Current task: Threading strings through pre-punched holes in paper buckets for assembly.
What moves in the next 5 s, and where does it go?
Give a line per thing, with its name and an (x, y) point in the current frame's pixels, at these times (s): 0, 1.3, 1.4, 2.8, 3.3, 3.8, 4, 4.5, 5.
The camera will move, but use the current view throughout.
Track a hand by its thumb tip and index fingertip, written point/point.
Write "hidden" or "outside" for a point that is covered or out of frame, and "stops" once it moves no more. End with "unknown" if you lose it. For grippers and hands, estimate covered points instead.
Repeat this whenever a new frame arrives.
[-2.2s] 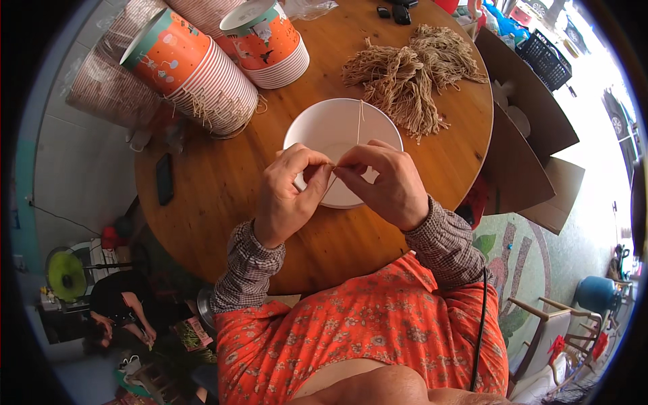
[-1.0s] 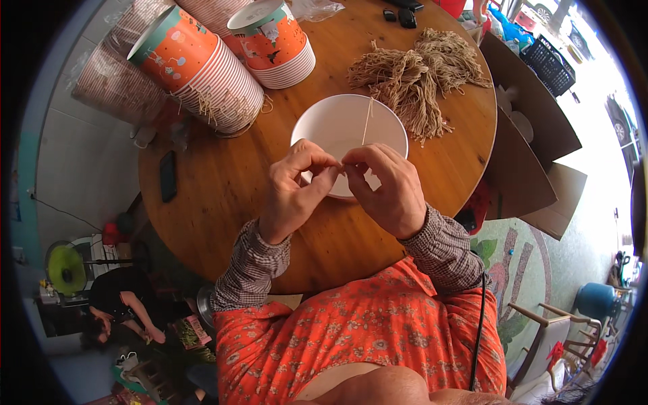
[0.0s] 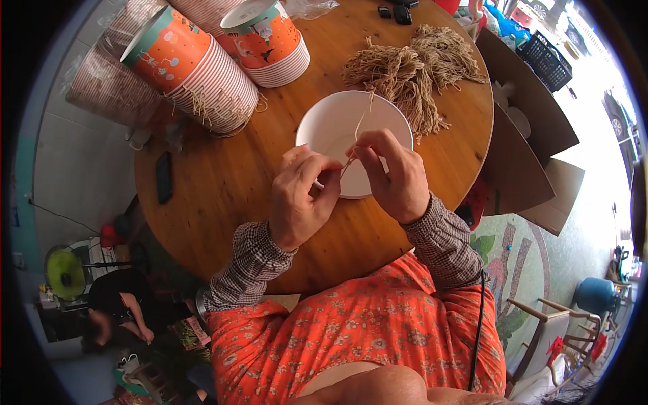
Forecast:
orange Halloween paper bucket: (349, 132) (346, 132) (348, 131) (145, 42) (165, 46) (170, 67) stops
white enamel mug: (140, 137) (140, 137) (140, 137) (140, 137) (140, 137) (140, 137) (140, 137) (134, 135) (130, 161)
left hand: (336, 172)/(336, 167) (341, 162)/(336, 162) (338, 166)/(333, 163) (128, 88)/(128, 86) (132, 44)/(117, 36) (155, 125)/(142, 123) (134, 164)/(122, 167) (129, 140)/(133, 140) (129, 170)/(133, 176)
right hand: (361, 151)/(363, 146) (359, 166)/(351, 154) (359, 164)/(350, 152) (375, 181)/(367, 165) (374, 184)/(368, 171) (385, 178)/(379, 170) (387, 178)/(382, 172) (399, 184)/(394, 177) (391, 180)/(385, 177)

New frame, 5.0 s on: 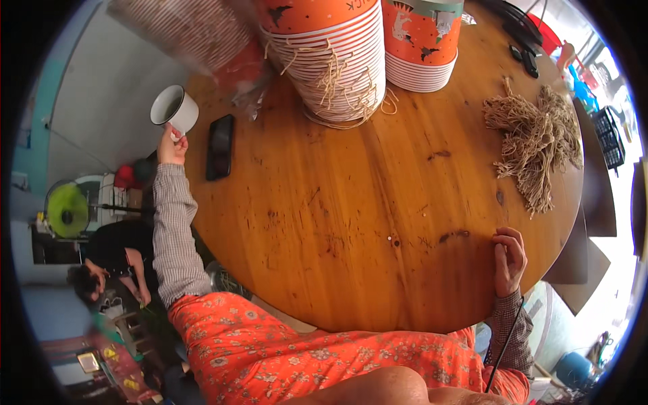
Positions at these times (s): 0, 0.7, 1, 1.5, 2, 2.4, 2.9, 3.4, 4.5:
white enamel mug: (174, 110) (531, 353) (579, 364) (563, 402) hidden hidden hidden hidden (169, 115)
left hand: (169, 121)/(173, 129) (406, 386)/(406, 343) outside/(430, 399) outside outside outside outside outside (158, 128)/(163, 132)

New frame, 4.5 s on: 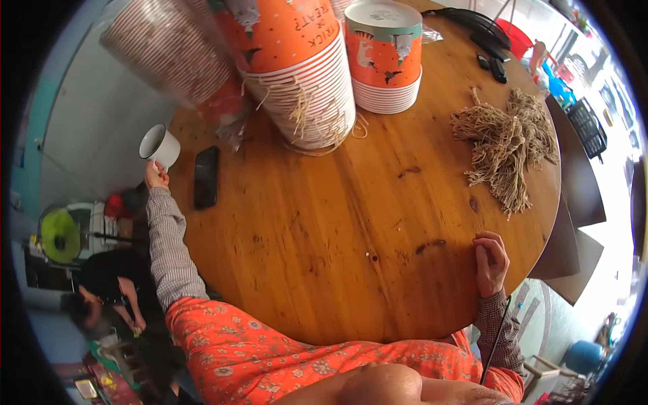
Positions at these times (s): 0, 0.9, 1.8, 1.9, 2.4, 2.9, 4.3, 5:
white enamel mug: (160, 147) (185, 118) stops
black smartphone: (206, 177) (201, 170) (190, 149) stops
left hand: (150, 158)/(155, 162) (208, 188)/(188, 176) (305, 204)/(303, 182) (343, 208)/(341, 187) (424, 200)/(423, 181) (418, 197)/(420, 188) (451, 213)/(453, 206) (442, 201)/(441, 197)
right hand: (482, 246)/(478, 244) (476, 251)/(474, 245) (476, 155)/(475, 143) (477, 158)/(475, 145) (468, 205)/(467, 192) (509, 194)/(513, 182) (510, 341)/(505, 335) (428, 47)/(423, 31)

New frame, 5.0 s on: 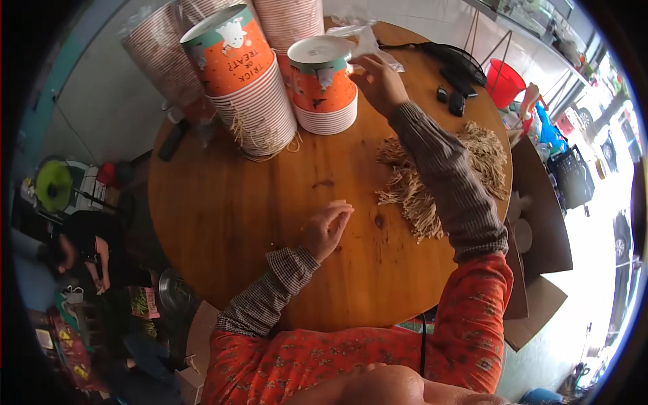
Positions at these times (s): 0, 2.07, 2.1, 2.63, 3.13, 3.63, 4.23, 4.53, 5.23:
orange Halloween paper bucket: (322, 75) (329, 73) (329, 74) (328, 62) (353, 54) (300, 208) (268, 172) stops
left hand: (348, 212)/(348, 209) (331, 130)/(335, 110) (331, 130)/(335, 110) (331, 127)/(336, 109) (316, 147)/(314, 131) (235, 227)/(242, 201) (279, 225)/(254, 208) (322, 256)/(324, 242) (292, 212)/(317, 228)
right hand: (351, 77)/(350, 62) (325, 62)/(333, 57) (325, 61)/(333, 57) (324, 39)/(330, 36) (418, 36)/(410, 43) (359, 185)/(357, 183) (399, 178)/(398, 174) (400, 176)/(401, 174) (323, 221)/(321, 218)

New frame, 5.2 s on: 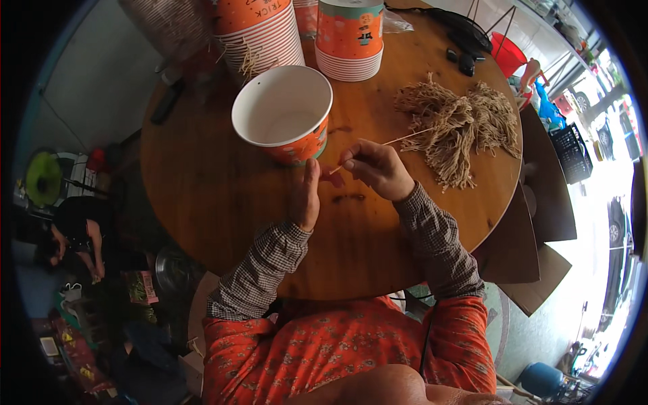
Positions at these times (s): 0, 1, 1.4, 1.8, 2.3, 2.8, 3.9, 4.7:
orange Halloween paper bucket: (285, 113) (285, 113) (285, 113) (297, 123) (306, 121) (304, 121) (303, 122) (323, 137)
tan twine string: (390, 143) (388, 152) (381, 153) (384, 145) (388, 142) (387, 142) (385, 149) (359, 142)
left hand: (310, 157)/(336, 177) (334, 173)/(332, 172) (329, 169)/(325, 161) (302, 156)/(295, 148) (313, 162)/(308, 158) (317, 164)/(314, 160) (330, 151)/(335, 145) (291, 109)/(301, 110)
right hand: (347, 164)/(344, 162) (347, 178)/(351, 175) (339, 173)/(343, 171) (341, 156)/(342, 157) (340, 162)/(344, 159) (340, 164)/(343, 160) (339, 165)/(343, 161) (363, 151)/(364, 143)

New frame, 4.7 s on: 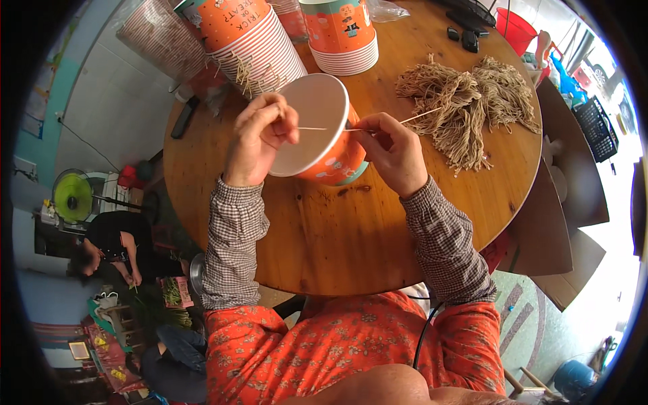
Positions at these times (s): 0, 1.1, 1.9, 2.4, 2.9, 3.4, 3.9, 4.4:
orange Halloween paper bucket: (316, 130) (268, 139) (293, 130) (299, 131) (304, 135) (305, 128) (304, 126) (300, 125)
tan twine string: (349, 130) (331, 153) (336, 144) (343, 146) (339, 144) (357, 163) (344, 146) (341, 145)
left hand: (274, 107)/(285, 107) (325, 137)/(323, 126) (328, 137)/(330, 125) (332, 160)/(332, 156) (314, 128)/(323, 139) (342, 157)/(349, 151) (336, 144)/(340, 147) (335, 143)/(333, 149)
right hand: (357, 139)/(357, 130) (347, 156)/(343, 147) (348, 156)/(342, 145) (363, 143)/(356, 134) (352, 152)/(351, 141) (347, 157)/(348, 142) (353, 143)/(345, 137) (345, 156)/(350, 151)

